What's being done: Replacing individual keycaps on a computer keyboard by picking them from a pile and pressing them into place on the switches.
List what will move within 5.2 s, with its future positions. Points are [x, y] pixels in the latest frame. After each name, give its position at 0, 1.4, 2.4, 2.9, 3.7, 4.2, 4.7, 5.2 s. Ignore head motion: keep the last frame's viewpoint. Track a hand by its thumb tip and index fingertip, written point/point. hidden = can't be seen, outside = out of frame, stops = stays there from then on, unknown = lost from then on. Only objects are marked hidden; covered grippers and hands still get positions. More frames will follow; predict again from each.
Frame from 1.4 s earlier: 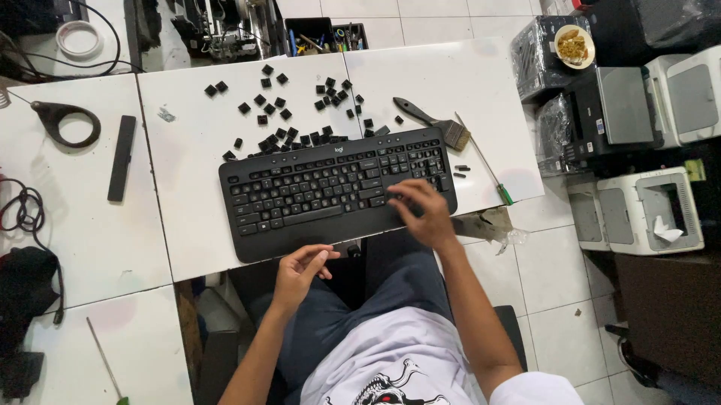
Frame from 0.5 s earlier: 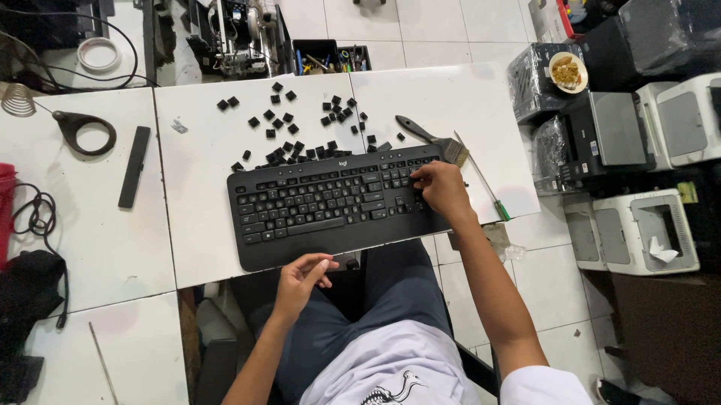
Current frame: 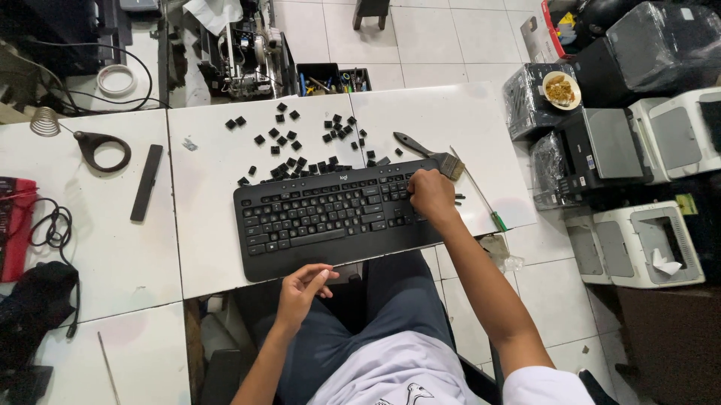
black square keycap: hidden hidden [285, 147] [329, 152] [321, 238] [318, 268] [335, 250] [337, 245]
left hand: [326, 273]/[332, 267] [325, 270]/[329, 264] [321, 266]/[325, 264] [322, 267]/[326, 265] [314, 265]/[323, 261] [318, 266]/[314, 258] [322, 272]/[321, 252] [318, 269]/[322, 259]
right hand: [416, 195]/[412, 191] [294, 151]/[284, 145] [284, 154]/[277, 144] [335, 153]/[324, 143] [325, 242]/[317, 233] [322, 278]/[314, 263] [336, 255]/[332, 245] [339, 251]/[335, 238]

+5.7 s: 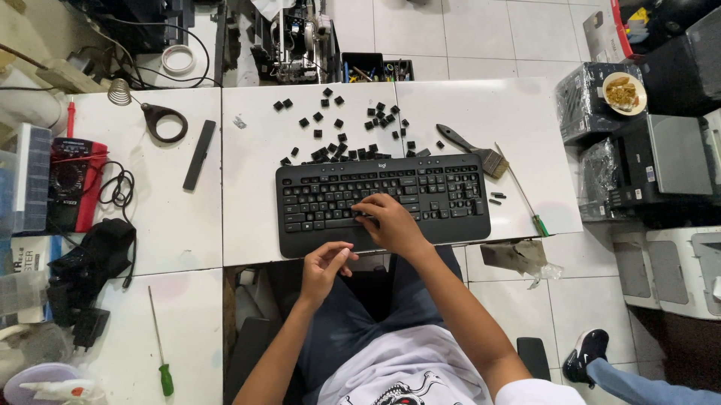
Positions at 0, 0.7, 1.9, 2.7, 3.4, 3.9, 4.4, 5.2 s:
left hand: [347, 251]/[353, 245] [347, 251]/[352, 245] [347, 251]/[352, 246] [347, 251]/[352, 245] [346, 252]/[351, 246] [346, 252]/[352, 247] [345, 251]/[349, 251] [333, 245]/[338, 244]
right hand: [360, 219]/[355, 210] [351, 220]/[346, 212] [366, 217]/[361, 207] [348, 219]/[343, 211] [348, 219]/[345, 211] [348, 219]/[344, 210] [342, 226]/[345, 213] [339, 240]/[350, 209]

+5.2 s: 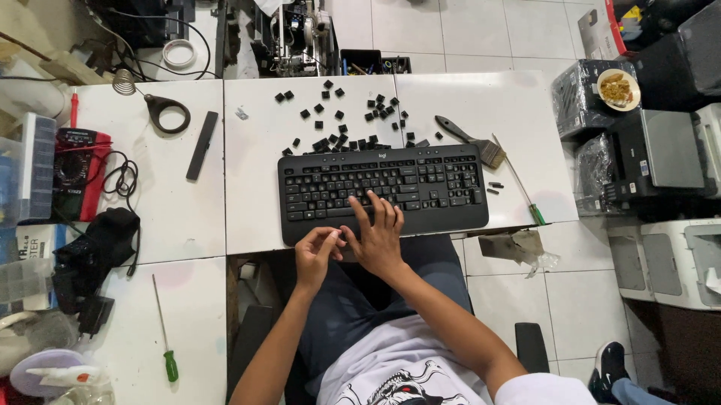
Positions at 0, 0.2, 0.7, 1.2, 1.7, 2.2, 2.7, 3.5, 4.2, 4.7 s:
black square keycap: hidden hidden hidden [330, 142] [384, 160] [376, 198] [353, 233] [339, 207] [331, 206] [326, 203]
left hand: [336, 233]/[341, 232] [336, 232]/[341, 231] [340, 233]/[343, 231] [339, 234]/[343, 233] [337, 234]/[341, 232] [337, 234]/[341, 232] [351, 240]/[351, 231] [325, 226]/[329, 222] stops
right hand: [342, 228]/[352, 197] [340, 221]/[354, 191] [335, 154]/[328, 147] [332, 148]/[326, 144] [391, 160]/[376, 140] [384, 197]/[374, 180] [355, 236]/[353, 230] [342, 214]/[336, 201] [336, 208]/[331, 202] [328, 210]/[324, 198]

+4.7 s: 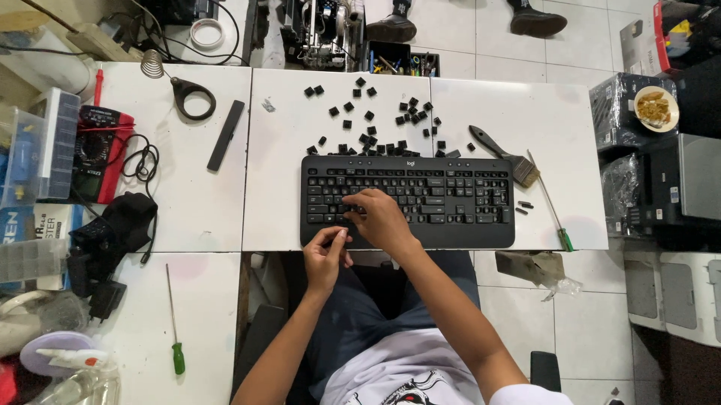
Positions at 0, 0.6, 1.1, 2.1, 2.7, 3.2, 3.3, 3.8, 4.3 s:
black square keycap: [347, 208] [353, 209] [353, 211] [380, 210] [380, 209] [381, 210] [380, 209] [389, 205] [395, 207]
left hand: [344, 232]/[347, 230] [342, 232]/[345, 230] [342, 232]/[346, 229] [359, 239]/[358, 233] stops
right hand: [348, 216]/[345, 203] [354, 216]/[352, 206] [353, 216]/[349, 205] [377, 215]/[384, 205] [377, 213]/[386, 207] [376, 213]/[386, 208] [376, 214]/[387, 208] [385, 210]/[391, 206] [396, 210]/[394, 206]

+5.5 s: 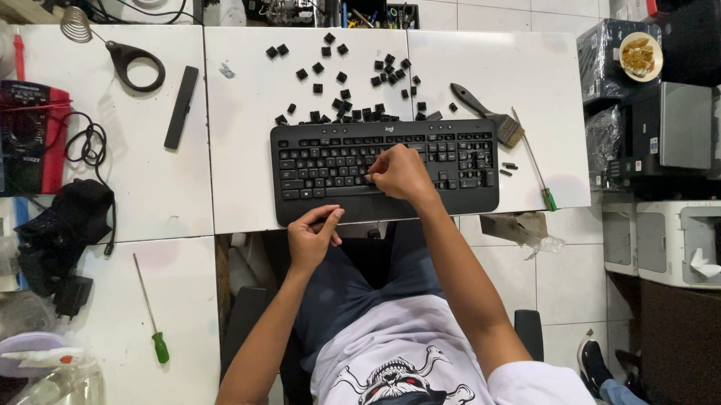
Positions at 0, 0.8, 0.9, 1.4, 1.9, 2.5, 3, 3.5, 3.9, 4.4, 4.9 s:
black square keycap: [371, 173] [366, 170] [365, 169] [366, 169] [366, 168] [367, 167] [364, 178] [351, 181] stops
left hand: [339, 213]/[337, 207] [339, 214]/[338, 208] [339, 214]/[338, 208] [340, 213]/[338, 206] [340, 213]/[338, 206] [340, 213]/[338, 206] [340, 213]/[338, 206] [339, 212]/[337, 205] [337, 212]/[336, 205] [326, 211]/[334, 198] [357, 187]/[355, 175]
right hand: [373, 178]/[370, 174] [373, 187]/[370, 178] [372, 186]/[370, 177] [374, 184]/[373, 180] [371, 179]/[375, 181] [371, 184]/[377, 185] [360, 181]/[364, 181] [348, 186]/[354, 177] [342, 188]/[354, 179] [515, 158]/[516, 150] [551, 182]/[553, 178]

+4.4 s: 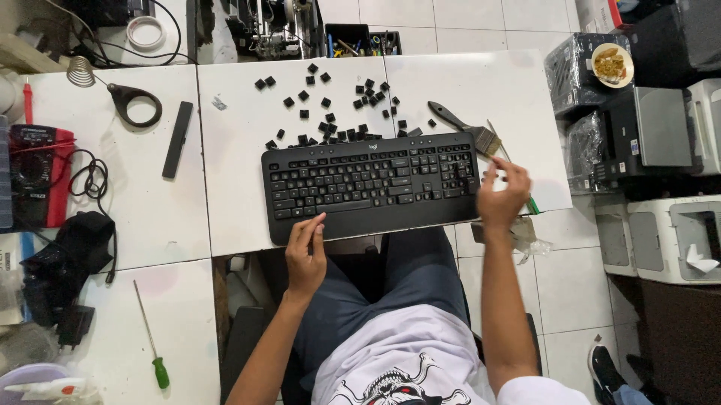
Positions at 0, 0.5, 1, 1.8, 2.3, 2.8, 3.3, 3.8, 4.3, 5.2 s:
green-handled long screwdriver: [510, 163] [522, 162] [399, 220] [395, 220] [389, 227] [399, 223] [393, 228] [382, 228] [411, 216] [409, 218]
left hand: [316, 227]/[324, 214] [346, 203]/[343, 192] [336, 205]/[338, 198] [338, 205]/[338, 197] [342, 206]/[338, 197] [343, 203]/[338, 194] [342, 203]/[338, 194] [338, 205]/[337, 195] [345, 203]/[344, 193] [346, 202]/[345, 196]
right hand: [493, 166]/[493, 158] [530, 187]/[533, 183] [433, 244]/[413, 227] [427, 239]/[407, 225] [416, 247]/[400, 229] [426, 244]/[410, 227] [420, 249]/[402, 232] [406, 251]/[391, 232] [434, 242]/[421, 223] [433, 243]/[420, 224]

